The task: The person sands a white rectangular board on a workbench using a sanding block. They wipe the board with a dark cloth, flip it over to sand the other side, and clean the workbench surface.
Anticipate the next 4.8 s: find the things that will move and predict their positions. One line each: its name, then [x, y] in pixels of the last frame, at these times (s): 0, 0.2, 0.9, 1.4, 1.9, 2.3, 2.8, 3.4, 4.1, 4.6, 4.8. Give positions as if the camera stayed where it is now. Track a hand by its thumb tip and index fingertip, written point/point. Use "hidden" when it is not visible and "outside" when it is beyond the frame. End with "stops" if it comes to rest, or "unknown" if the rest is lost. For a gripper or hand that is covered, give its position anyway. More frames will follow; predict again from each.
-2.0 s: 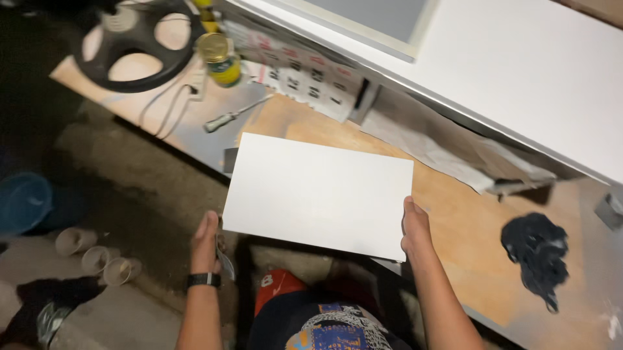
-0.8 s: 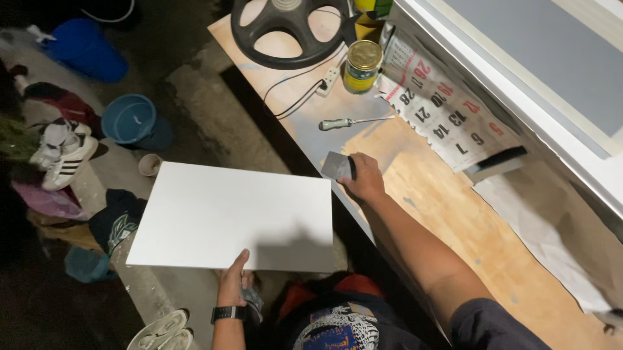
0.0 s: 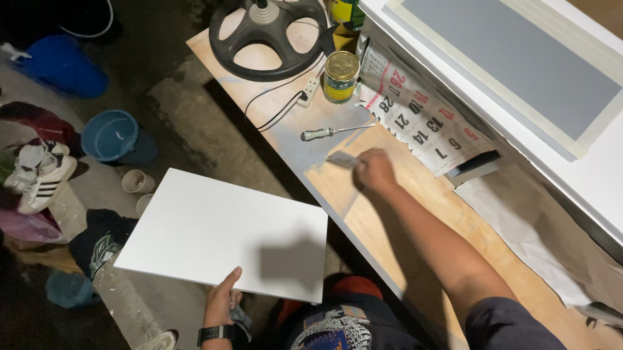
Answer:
white rectangular board: [229, 235] [232, 235] [233, 225] [238, 242] [238, 254] [241, 245] [233, 254] [237, 282] [301, 296] [333, 333] outside
square gray sanding pad: [344, 160] [413, 140] [364, 173] [346, 149] [328, 129] [333, 124] [308, 138] [343, 176] outside [569, 330] [543, 295]
worn gray sandpaper piece: [240, 317] [240, 317] [246, 307] [238, 308] [236, 317] [241, 308] [234, 314] [218, 315] [273, 320] outside outside
screwdriver: [332, 131] [332, 131] [332, 131] [332, 131] [331, 129] [336, 110] stops
left hand: [241, 272]/[227, 301] [243, 274]/[231, 292] [253, 262]/[247, 259] [250, 268]/[235, 282] [247, 279]/[246, 274] [251, 269]/[251, 265] [245, 273]/[233, 287] [239, 287]/[229, 295] [298, 318]/[289, 315] outside outside
right hand: [362, 169]/[356, 170] [419, 154]/[420, 147] [372, 181]/[363, 173] [353, 159]/[346, 144] [338, 132]/[331, 125] [348, 136]/[335, 122] [318, 151]/[302, 133] [351, 191]/[341, 173] outside [574, 346]/[563, 334] [540, 312]/[539, 294]

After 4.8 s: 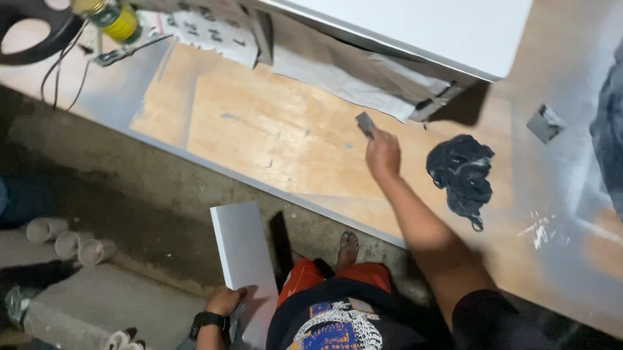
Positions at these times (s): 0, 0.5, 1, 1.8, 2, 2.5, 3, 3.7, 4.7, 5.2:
white rectangular board: [246, 277] [226, 298] [239, 291] [255, 322] [252, 327] [254, 321] [273, 277] [259, 287] [264, 289] [268, 292]
square gray sanding pad: [367, 125] [367, 145] [363, 200] [319, 221] [301, 222] [336, 195] [404, 248] [402, 253] [401, 162] [401, 162]
dark cloth: [461, 175] [461, 175] [461, 175] [461, 175] [461, 175] [461, 175] [461, 175] [461, 175] [460, 175] [346, 197]
worn gray sandpaper piece: [237, 317] [225, 343] [236, 335] outside outside outside [271, 318] [246, 328] hidden hidden
left hand: [250, 292]/[236, 304] [239, 316]/[233, 321] [245, 309]/[235, 313] [264, 344]/outside [265, 345]/outside [266, 338]/[257, 345] [281, 296]/[267, 305] [261, 305]/[245, 307] [271, 321]/[255, 330] [271, 323]/[256, 339]
right hand: [374, 142]/[369, 128] [374, 159]/[367, 155] [383, 219]/[363, 202] [332, 226]/[310, 220] [327, 234]/[303, 231] [358, 204]/[336, 197] [433, 267]/[410, 252] [417, 282]/[407, 262] [437, 173]/[455, 156] [340, 208]/[342, 188]

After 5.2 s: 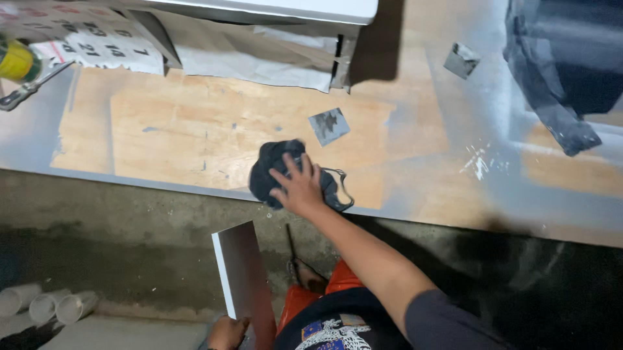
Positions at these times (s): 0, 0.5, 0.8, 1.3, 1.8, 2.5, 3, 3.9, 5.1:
white rectangular board: [244, 292] [252, 285] [254, 288] [260, 281] [267, 275] [237, 311] [219, 320] [164, 266] [128, 250]
dark cloth: [289, 176] [531, 254] [444, 220] [356, 126] [537, 223] [282, 178] [253, 130] [165, 86] [58, 162]
worn gray sandpaper piece: hidden [238, 334] [239, 335] [247, 327] [256, 320] outside outside [190, 303] hidden
left hand: [253, 320]/[242, 340] [248, 315]/[238, 327] [246, 312]/[237, 325] unknown
right hand: [278, 187]/[276, 167] [513, 251]/[519, 258] [462, 214]/[466, 207] [347, 135]/[346, 119] [539, 227]/[549, 237] [274, 217]/[264, 199] [255, 130]/[254, 109] [173, 109]/[168, 91] [71, 144]/[41, 137]

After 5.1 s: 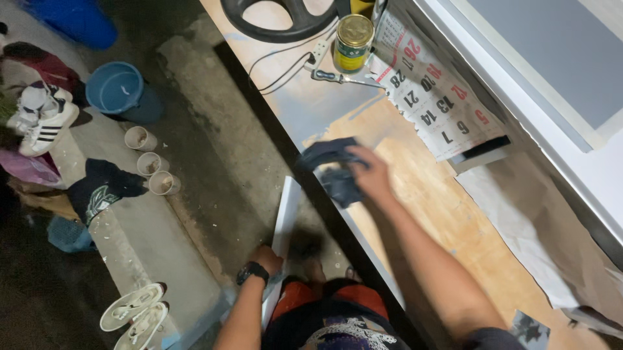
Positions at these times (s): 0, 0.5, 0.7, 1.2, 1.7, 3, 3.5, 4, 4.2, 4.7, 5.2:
white rectangular board: [281, 240] [290, 243] [297, 228] [267, 234] [259, 233] [274, 250] [281, 256] [278, 256] [279, 255] [257, 273] [281, 258]
dark cloth: [333, 169] [290, 154] [318, 148] [279, 132] [328, 102] [350, 142] [356, 167] [326, 180] [344, 184] [285, 224] [348, 205]
worn gray sandpaper piece: hidden hidden hidden hidden [242, 240] [243, 260] [249, 260] [254, 260] [255, 259] [245, 272] [250, 292]
left hand: [285, 262]/[276, 266] [291, 271]/[283, 269] [295, 255]/[287, 252] [288, 237]/[282, 233] [280, 239]/[275, 234] [288, 260]/[281, 255] [295, 264]/[288, 259] [297, 264]/[288, 261] [297, 267]/[288, 264] [291, 272]/[283, 271] [277, 279]/[268, 279]
right hand: [353, 167]/[348, 150] [306, 176]/[289, 166] [330, 149]/[318, 135] [298, 160]/[283, 150] [315, 123]/[315, 108] [358, 152]/[349, 137] [368, 177]/[354, 160] [328, 188]/[318, 172] [354, 182]/[344, 166] [306, 220]/[290, 203] [339, 226]/[337, 209]

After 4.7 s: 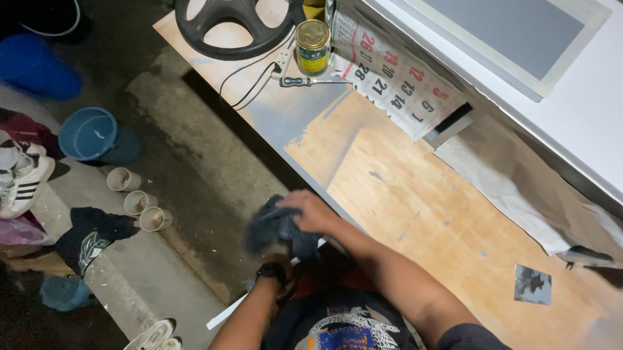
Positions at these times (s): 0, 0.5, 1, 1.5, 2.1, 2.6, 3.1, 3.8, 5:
white rectangular board: [261, 285] [282, 264] [275, 271] [285, 292] [301, 323] [295, 312] [277, 325] [295, 269] [277, 190]
dark cloth: [277, 228] [335, 198] [414, 163] [379, 202] [399, 228] [376, 317] [380, 275] [474, 293] [381, 299]
worn gray sandpaper piece: [249, 286] [257, 304] [266, 324] [275, 345] outside outside outside hidden [268, 274]
left hand: [295, 276]/[286, 277] [281, 286]/[273, 289] [277, 298]/[269, 298] [286, 314]/[279, 318] [303, 348]/[295, 347] [299, 341]/[287, 339] [287, 348]/[273, 347] [285, 329]/[263, 345] [276, 228]/[265, 243]
right hand: [298, 220]/[278, 207] [331, 220]/[325, 204] [408, 183]/[408, 161] [398, 207]/[389, 186] [420, 233]/[409, 213] [382, 298]/[361, 285] [394, 293]/[374, 279] [486, 324]/[484, 302] [385, 305]/[373, 286]

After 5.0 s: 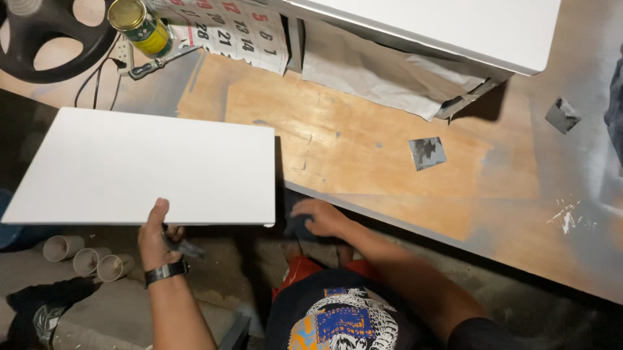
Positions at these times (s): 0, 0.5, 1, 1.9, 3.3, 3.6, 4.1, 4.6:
white rectangular board: [156, 169] [248, 135] [267, 138] [277, 138] stops
dark cloth: [302, 220] [385, 213] [483, 261] outside [300, 165] [263, 130] [385, 162] [294, 125]
worn gray sandpaper piece: [185, 247] [246, 202] [258, 205] [301, 253] [225, 239] [230, 231] [234, 196] [211, 204]
left hand: [168, 202]/[170, 221] [242, 164]/[240, 177] [263, 160]/[264, 181] [331, 228]/[324, 239] [233, 205]/[237, 204] [233, 196]/[237, 193] [242, 169]/[235, 156] [215, 174]/[190, 163]
right hand: [308, 223]/[291, 212] [411, 212]/[404, 195] unknown

